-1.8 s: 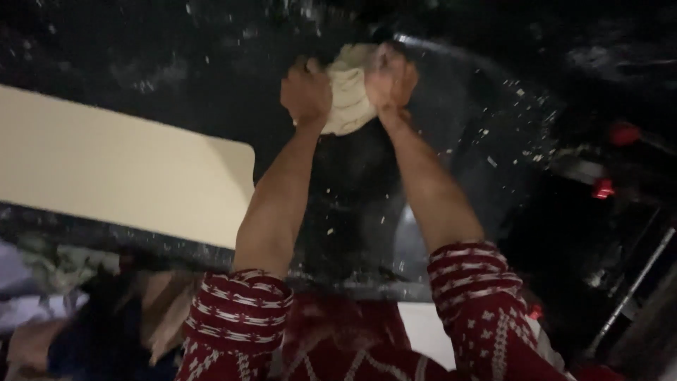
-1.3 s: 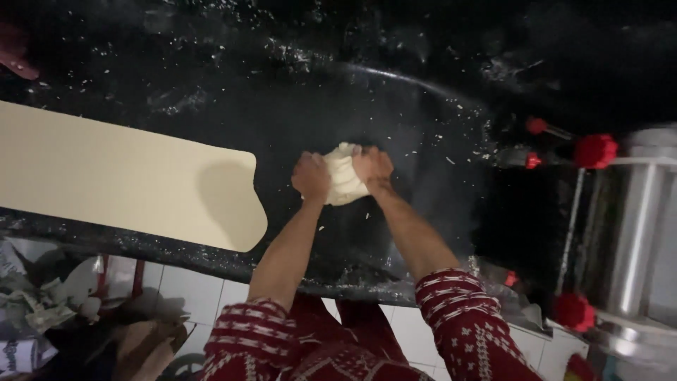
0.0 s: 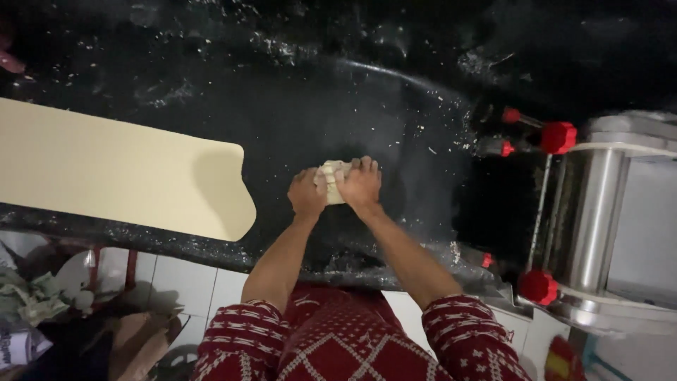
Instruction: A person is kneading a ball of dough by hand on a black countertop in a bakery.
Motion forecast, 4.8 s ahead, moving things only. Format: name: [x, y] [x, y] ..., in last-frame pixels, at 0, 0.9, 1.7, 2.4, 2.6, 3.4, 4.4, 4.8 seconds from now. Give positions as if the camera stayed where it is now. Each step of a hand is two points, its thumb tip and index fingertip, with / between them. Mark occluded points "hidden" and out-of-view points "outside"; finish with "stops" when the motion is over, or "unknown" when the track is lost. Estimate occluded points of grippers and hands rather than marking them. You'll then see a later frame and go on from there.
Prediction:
lump of pale dough: [334, 182] [330, 167] [328, 169] [332, 145] [332, 140] [354, 190] [380, 183] [387, 170]
left hand: [320, 172]/[318, 173] [309, 159]/[314, 164] [312, 173]/[305, 157] [307, 134]/[313, 138] [304, 128]/[310, 138] [342, 168]/[334, 169] [385, 178]/[375, 163] [394, 151]/[391, 146]
right hand: [338, 173]/[353, 163] [343, 140]/[339, 142] [334, 200]/[343, 151] [333, 143]/[344, 126] [332, 128]/[345, 120] [356, 162]/[358, 167] [384, 176]/[385, 160] [392, 163]/[390, 152]

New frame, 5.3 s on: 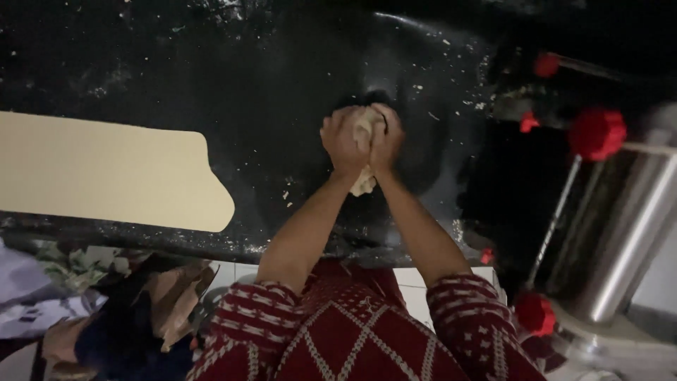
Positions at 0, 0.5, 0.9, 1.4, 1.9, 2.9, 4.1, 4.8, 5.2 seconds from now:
lump of pale dough: [364, 146] [355, 146] [347, 164] [321, 193] [315, 191] [320, 187] [310, 177] [314, 165] [309, 167]
left hand: [360, 120]/[360, 108] [276, 184]/[265, 171] [300, 199]/[295, 189] [275, 201]/[277, 187] [266, 195]/[290, 182] [277, 191]/[298, 180] [285, 146]/[301, 160] [280, 124]/[298, 136] [286, 166]/[286, 156]
right hand: [379, 119]/[373, 106] [378, 116]/[374, 103] [337, 164]/[372, 130] [302, 195]/[332, 178] [316, 208]/[328, 192] [314, 211]/[333, 196] [312, 151]/[315, 145] [315, 118]/[322, 125] [322, 134]/[330, 132]

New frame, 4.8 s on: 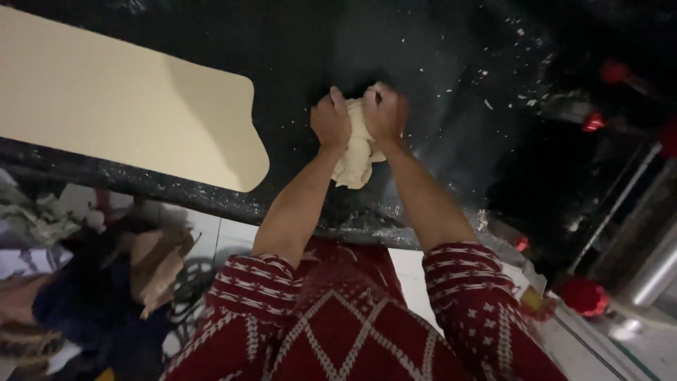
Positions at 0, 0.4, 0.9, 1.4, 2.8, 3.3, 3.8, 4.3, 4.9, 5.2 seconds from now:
lump of pale dough: [358, 142] [352, 144] [355, 157] [347, 141] [347, 149] [342, 140] [350, 151] [347, 169] [339, 137] [342, 130]
left hand: [334, 92]/[345, 109] [334, 139]/[331, 128] [330, 137]/[336, 136] [322, 130]/[329, 123] [332, 132]/[330, 127] [327, 112]/[326, 123] [340, 165]/[318, 139] [329, 171]/[318, 146] [310, 127]/[318, 140] [308, 114]/[310, 137]
right hand: [369, 93]/[373, 102] [374, 111]/[378, 111] [375, 137]/[379, 134] [379, 123]/[372, 112] [352, 131]/[363, 115] [355, 89]/[353, 100] [380, 98]/[386, 109] [325, 205]/[340, 164] [332, 108]/[342, 112] [321, 88]/[344, 94]

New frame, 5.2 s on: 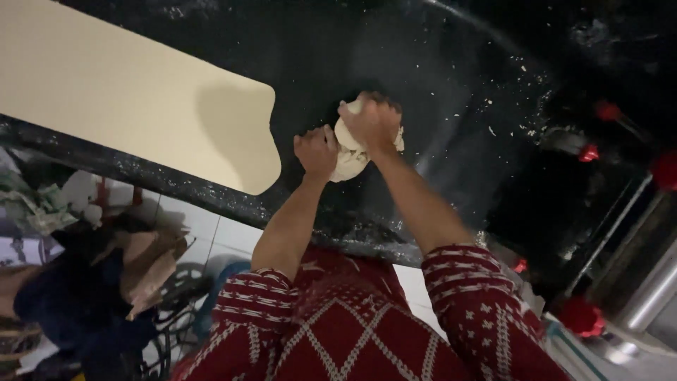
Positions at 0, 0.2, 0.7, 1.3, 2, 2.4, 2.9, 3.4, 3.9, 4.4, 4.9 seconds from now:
lump of pale dough: [357, 143] [357, 146] [364, 169] [362, 150] [362, 136] [368, 168] [366, 160] [369, 148] [377, 146] [371, 145] [375, 134]
left hand: [324, 125]/[325, 147] [322, 132]/[329, 146] [346, 166]/[339, 154] [362, 129]/[355, 121] [351, 102]/[351, 116] [362, 170]/[359, 147] [379, 146]/[381, 122] [373, 122]/[365, 133] [381, 143]/[373, 116] [384, 134]/[382, 114] [383, 107]/[373, 119]
right hand: [340, 101]/[361, 109] [343, 109]/[365, 110] [360, 165]/[379, 144] [362, 138]/[369, 122] [375, 103]/[381, 101] [379, 131]/[384, 132] [382, 157]/[390, 139] [394, 130]/[391, 126] [401, 107]/[400, 122] [392, 143]/[413, 126] [399, 114]/[396, 121]

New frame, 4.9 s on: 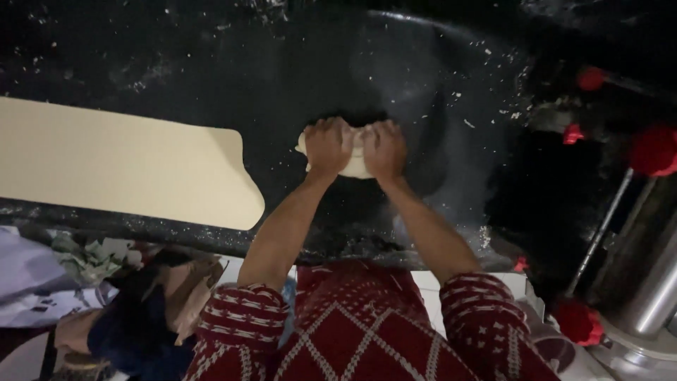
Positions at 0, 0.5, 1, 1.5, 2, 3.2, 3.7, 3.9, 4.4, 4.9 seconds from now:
lump of pale dough: [347, 152] [351, 127] [356, 174] [356, 166] [351, 165] [363, 147] [368, 143] [372, 144] [363, 133] [358, 141]
left hand: [346, 125]/[342, 138] [338, 93]/[334, 112] [343, 163]/[338, 151] [340, 145]/[339, 159] [338, 143]/[337, 154] [335, 156]/[332, 144] [366, 127]/[360, 135] [368, 118]/[365, 125] [344, 109]/[346, 106] [363, 105]/[355, 104]
right hand: [367, 126]/[368, 133] [368, 86]/[377, 99] [374, 137]/[380, 144] [371, 123]/[376, 130] [358, 161]/[374, 135] [381, 106]/[384, 105] [384, 109]/[376, 109] [389, 110]/[380, 109] [370, 111]/[384, 100] [384, 109]/[385, 99]

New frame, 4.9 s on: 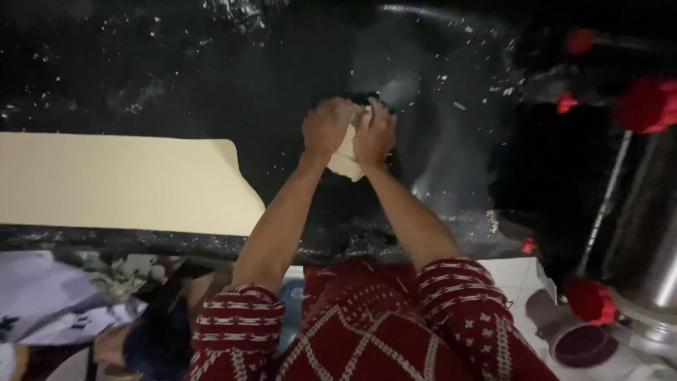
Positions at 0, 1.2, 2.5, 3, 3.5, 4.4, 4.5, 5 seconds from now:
lump of pale dough: [348, 143] [343, 133] [348, 137] [344, 139] [345, 138] [343, 146] [345, 149] [360, 166]
left hand: [349, 106]/[342, 106] [321, 92]/[325, 90] [307, 127]/[314, 118] [336, 89]/[337, 103] [324, 70]/[326, 92] [322, 119]/[320, 134] [330, 128]/[329, 134] [346, 172]/[326, 148]
right hand: [369, 108]/[369, 98] [362, 99]/[361, 98] [343, 97]/[344, 101] [340, 91]/[342, 106] [343, 85]/[341, 93] [366, 103]/[365, 106] [366, 103]/[359, 105] [402, 115]/[384, 134]

